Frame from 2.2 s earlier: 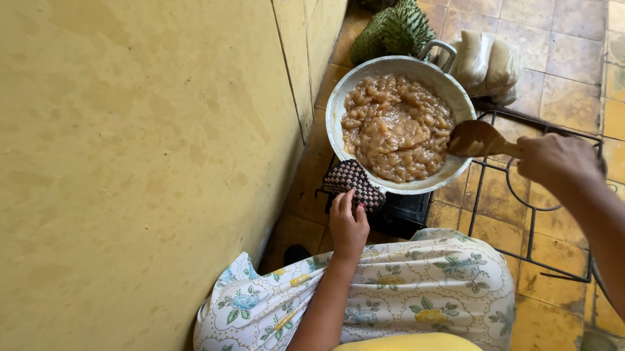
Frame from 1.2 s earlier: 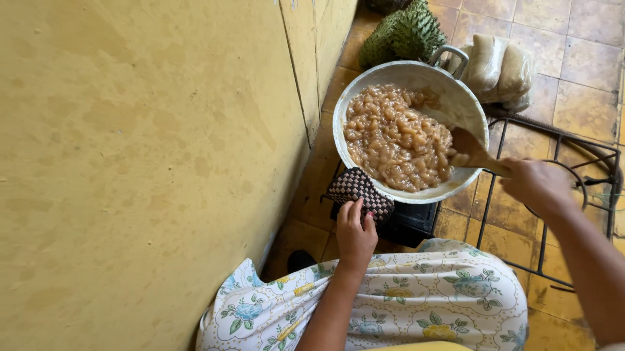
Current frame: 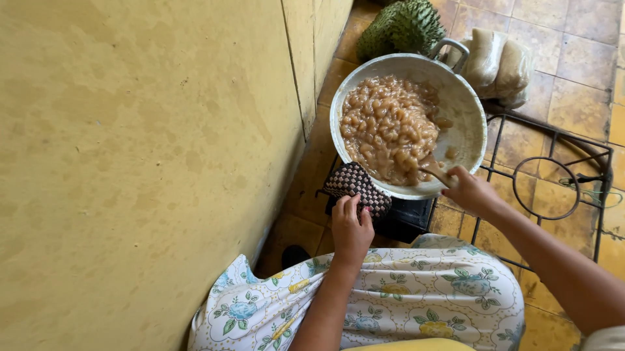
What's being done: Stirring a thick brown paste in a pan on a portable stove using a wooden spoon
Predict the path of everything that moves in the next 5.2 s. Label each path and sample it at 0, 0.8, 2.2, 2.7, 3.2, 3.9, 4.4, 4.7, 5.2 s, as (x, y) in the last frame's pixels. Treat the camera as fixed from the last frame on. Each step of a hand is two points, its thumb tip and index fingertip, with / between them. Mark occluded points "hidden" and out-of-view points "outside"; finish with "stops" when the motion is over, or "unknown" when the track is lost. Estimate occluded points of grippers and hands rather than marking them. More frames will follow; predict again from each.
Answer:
wooden spoon: (432, 171) (464, 135) (479, 192) (479, 192) (479, 192) (479, 192) (479, 192) (479, 192) (459, 157)
checkered pot holder: (357, 187) (357, 189) (356, 207) (358, 222) (358, 222) (358, 222) (358, 222) (358, 222) (353, 186)
left hand: (368, 209)/(362, 195) (366, 210)/(360, 197) (338, 206)/(348, 229) unknown
right hand: (441, 191)/(448, 177) (477, 154)/(472, 152) (457, 233)/(463, 210) (465, 241)/(473, 214) (468, 237)/(475, 213) (468, 233)/(476, 209) (466, 233)/(475, 208) (495, 234)/(503, 204) (480, 186)/(490, 185)

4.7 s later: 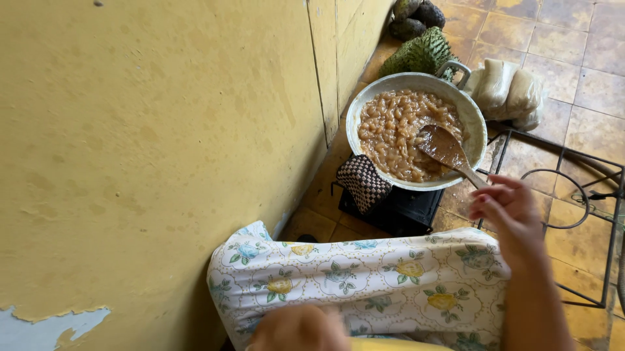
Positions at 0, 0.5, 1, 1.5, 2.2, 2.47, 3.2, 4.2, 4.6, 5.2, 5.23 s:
wooden spoon: (463, 168) (463, 163) (510, 149) (444, 134) (449, 171) (424, 155) (444, 148) (439, 132) (496, 143) (459, 135) (468, 132)
checkered pot holder: (363, 182) (368, 183) (371, 181) (373, 182) (371, 178) (370, 180) (372, 185) (375, 186) (372, 185) stops
left hand: (315, 308)/(310, 292) (371, 196)/(360, 189) (376, 198)/(363, 193) (376, 198)/(365, 194) (379, 196)/(374, 186) (383, 197)/(373, 189) (375, 200)/(373, 188) (378, 200)/(367, 198) (376, 198)/(365, 198) stops
right hand: (481, 204)/(488, 181) (484, 189)/(494, 190) (536, 161)/(553, 168) (469, 142)/(477, 138) (457, 186)/(473, 193) (433, 165)/(438, 171) (475, 176)/(478, 169) (469, 139)/(466, 127) (521, 148)/(526, 154) (491, 139)/(479, 131) (501, 138)/(495, 133)

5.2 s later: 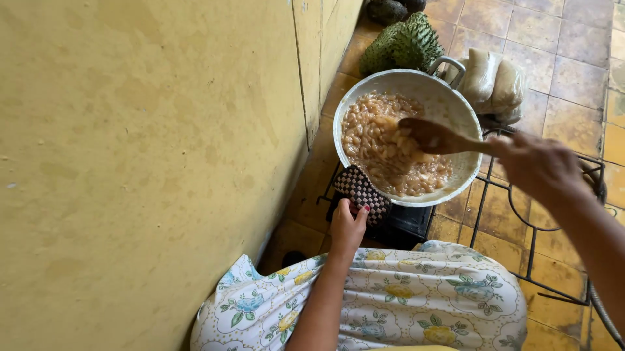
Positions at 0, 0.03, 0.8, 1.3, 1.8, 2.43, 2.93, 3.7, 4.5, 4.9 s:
wooden spoon: (462, 143) (473, 141) (423, 172) (442, 155) (452, 153) (491, 174) (401, 166) (451, 158) (384, 171) (422, 145)
checkered pot holder: (361, 192) (362, 193) (364, 192) (363, 194) (365, 194) (362, 194) (364, 194) (362, 199) (357, 195) (348, 193)
left hand: (366, 209)/(352, 204) (366, 209)/(353, 204) (368, 205)/(356, 207) (365, 206)/(353, 209) (365, 210)/(356, 206) (363, 208)/(352, 204) (364, 207)/(354, 206) (362, 211)/(353, 210) (354, 205)/(348, 205) (349, 203)/(343, 202)
right hand: (498, 149)/(483, 138) (509, 149)/(502, 141) (430, 187)/(439, 186) (460, 162)/(450, 172) (469, 168)/(467, 162) (532, 182)/(527, 177) (416, 177)/(414, 173) (484, 174)/(480, 170) (403, 184)/(400, 179) (441, 159)/(437, 162)

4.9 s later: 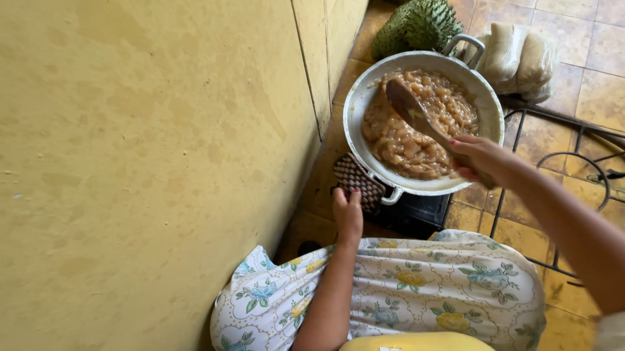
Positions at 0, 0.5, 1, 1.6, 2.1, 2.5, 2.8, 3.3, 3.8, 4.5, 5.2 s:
wooden spoon: (432, 130) (442, 176) (410, 113) (427, 173) (435, 119) (469, 161) (507, 159) (456, 108) (493, 100) (522, 112) (512, 121)
checkered pot holder: (357, 181) (351, 181) (354, 181) (368, 181) stops
left hand: (359, 191)/(353, 191) (348, 191)/(346, 193) (351, 191)/(349, 197) (365, 191)/(361, 191) (371, 187)/(364, 190) (373, 192)/(364, 191) (372, 194)/(364, 193) (370, 196)/(362, 194) stops
right hand: (452, 143)/(448, 146) (481, 185)/(470, 185) (411, 122)/(407, 129) (454, 186)/(446, 184) (444, 129)/(440, 128) (508, 166)/(496, 170) (530, 168)/(535, 177) (477, 119)/(472, 101) (509, 109)/(507, 99) (542, 122)/(538, 114) (529, 131)/(525, 122)

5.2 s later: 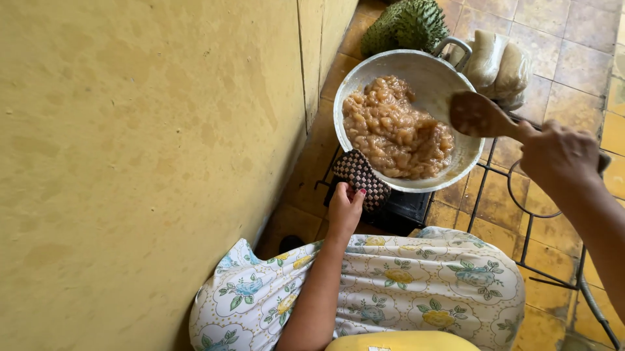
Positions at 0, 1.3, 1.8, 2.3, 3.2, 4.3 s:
wooden spoon: (510, 128) (455, 172) (428, 145) (477, 129) (465, 150) (435, 168)
right hand: (526, 138)/(522, 129) (464, 184)/(468, 173) (432, 148)/(433, 155) (489, 153)/(488, 156) (477, 157)/(481, 159) (442, 181)/(447, 175)

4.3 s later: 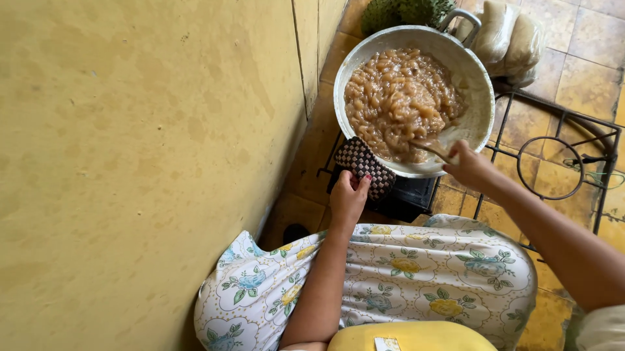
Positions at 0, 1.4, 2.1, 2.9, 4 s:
wooden spoon: (438, 153) (532, 108) (417, 147) (455, 108) (461, 108)
right hand: (446, 167)/(451, 160) (558, 115)/(535, 102) (425, 159)/(436, 153) (463, 132)/(459, 135) (473, 118)/(467, 105)

